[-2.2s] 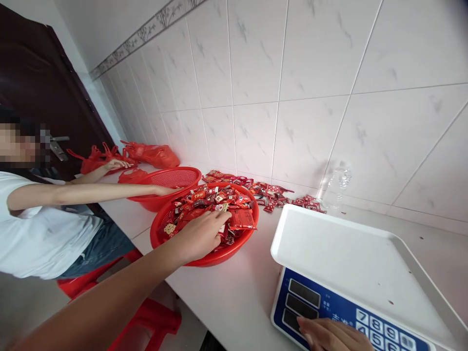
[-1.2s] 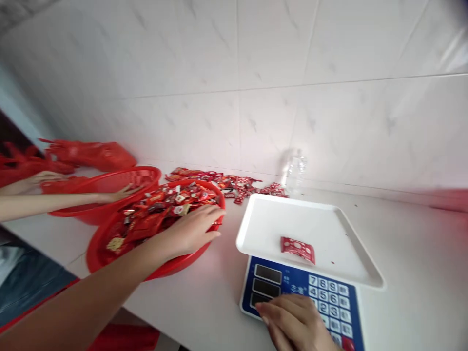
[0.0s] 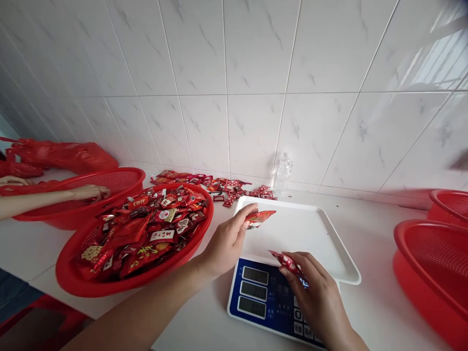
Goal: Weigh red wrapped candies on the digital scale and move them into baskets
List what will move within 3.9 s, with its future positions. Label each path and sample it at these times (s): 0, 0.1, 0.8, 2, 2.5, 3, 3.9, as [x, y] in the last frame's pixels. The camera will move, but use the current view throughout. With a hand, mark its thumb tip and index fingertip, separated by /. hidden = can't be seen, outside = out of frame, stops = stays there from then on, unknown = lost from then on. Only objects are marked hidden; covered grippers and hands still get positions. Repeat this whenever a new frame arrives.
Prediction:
red candy packet with white dots: [289, 264] [293, 260] [278, 230] hidden hidden hidden hidden
large plain red packet: [260, 217] [265, 219] [266, 246] stops
handful of small red and gold candies: hidden hidden hidden hidden hidden [232, 210] [266, 222]
left hand: [247, 224]/[256, 205] [258, 229]/[265, 210] [280, 229]/[278, 229] [172, 234]/[187, 213] [172, 209]/[182, 209] [221, 203]/[227, 206] [171, 129]/[190, 137]
right hand: [286, 268]/[281, 257] [289, 266]/[285, 254] [291, 272]/[286, 267] unknown

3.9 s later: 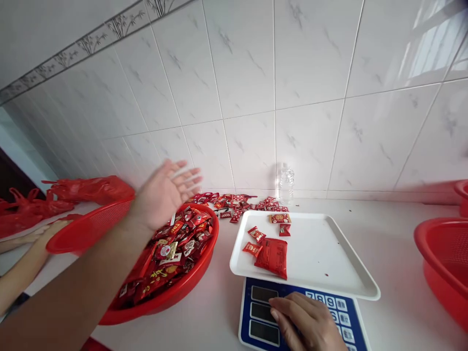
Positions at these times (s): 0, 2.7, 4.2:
small white and pink candy: hidden [213, 253] [250, 243]
left hand: [172, 162]/[190, 165] [221, 237]/[216, 241] [226, 261]/[231, 249]
right hand: [277, 310]/[269, 306] [278, 323]/[270, 315] [243, 252]/[247, 238]

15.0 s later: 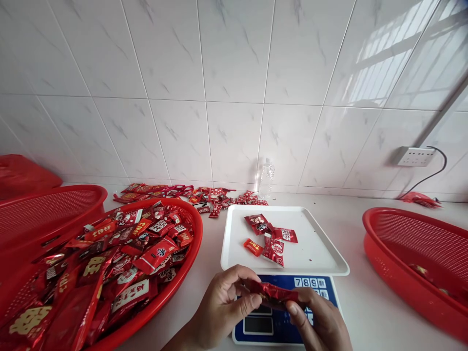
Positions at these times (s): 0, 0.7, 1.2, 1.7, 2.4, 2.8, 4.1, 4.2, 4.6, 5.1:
dark red packet with gold lettering: [274, 292] [277, 236] [261, 235] [246, 235] stops
red packet with white label: [285, 235] hidden hidden [284, 235] [287, 237] [270, 291] [254, 287] stops
left hand: [261, 299]/[260, 287] [248, 298]/[256, 288] [252, 304]/[260, 294] [255, 307]/[263, 299] [256, 307]/[263, 302] [267, 330]/[265, 275] [253, 305]/[250, 275] [253, 305]/[250, 275] [253, 309]/[250, 276] [255, 313]/[251, 277]
right hand: [289, 305]/[287, 307] [287, 241]/[290, 249] [275, 236]/[276, 244] [288, 236]/[283, 228] [289, 243]/[289, 234] [279, 314]/[279, 284] [278, 287]/[274, 264] [278, 286]/[275, 264] [279, 286]/[277, 262] [280, 286]/[279, 263]

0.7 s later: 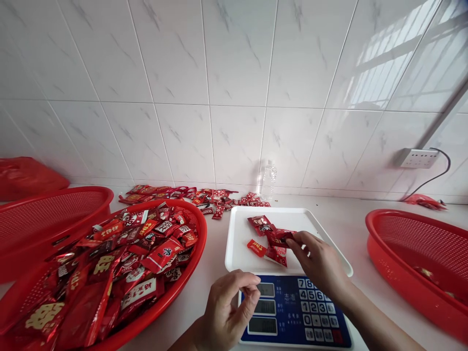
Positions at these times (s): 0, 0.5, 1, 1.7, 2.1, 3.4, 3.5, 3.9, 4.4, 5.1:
dark red packet with gold lettering: [281, 237] [264, 235] [249, 235] stops
red packet with white label: hidden hidden [287, 235] [291, 238] [275, 289] [259, 285] [259, 285] [259, 288] stops
left hand: [253, 296]/[261, 286] [257, 302]/[265, 292] [260, 305]/[268, 297] [261, 305]/[268, 300] [272, 327]/[270, 274] [258, 303]/[255, 274] [258, 303]/[254, 274] [258, 307]/[254, 275] stops
right hand: [290, 242]/[293, 249] [278, 237]/[280, 245] [291, 237]/[286, 228] [292, 244]/[292, 235] [284, 312]/[284, 283] [282, 286]/[278, 265] [282, 286]/[278, 264] [283, 286]/[281, 263] [284, 286]/[282, 263] [284, 288]/[281, 269]

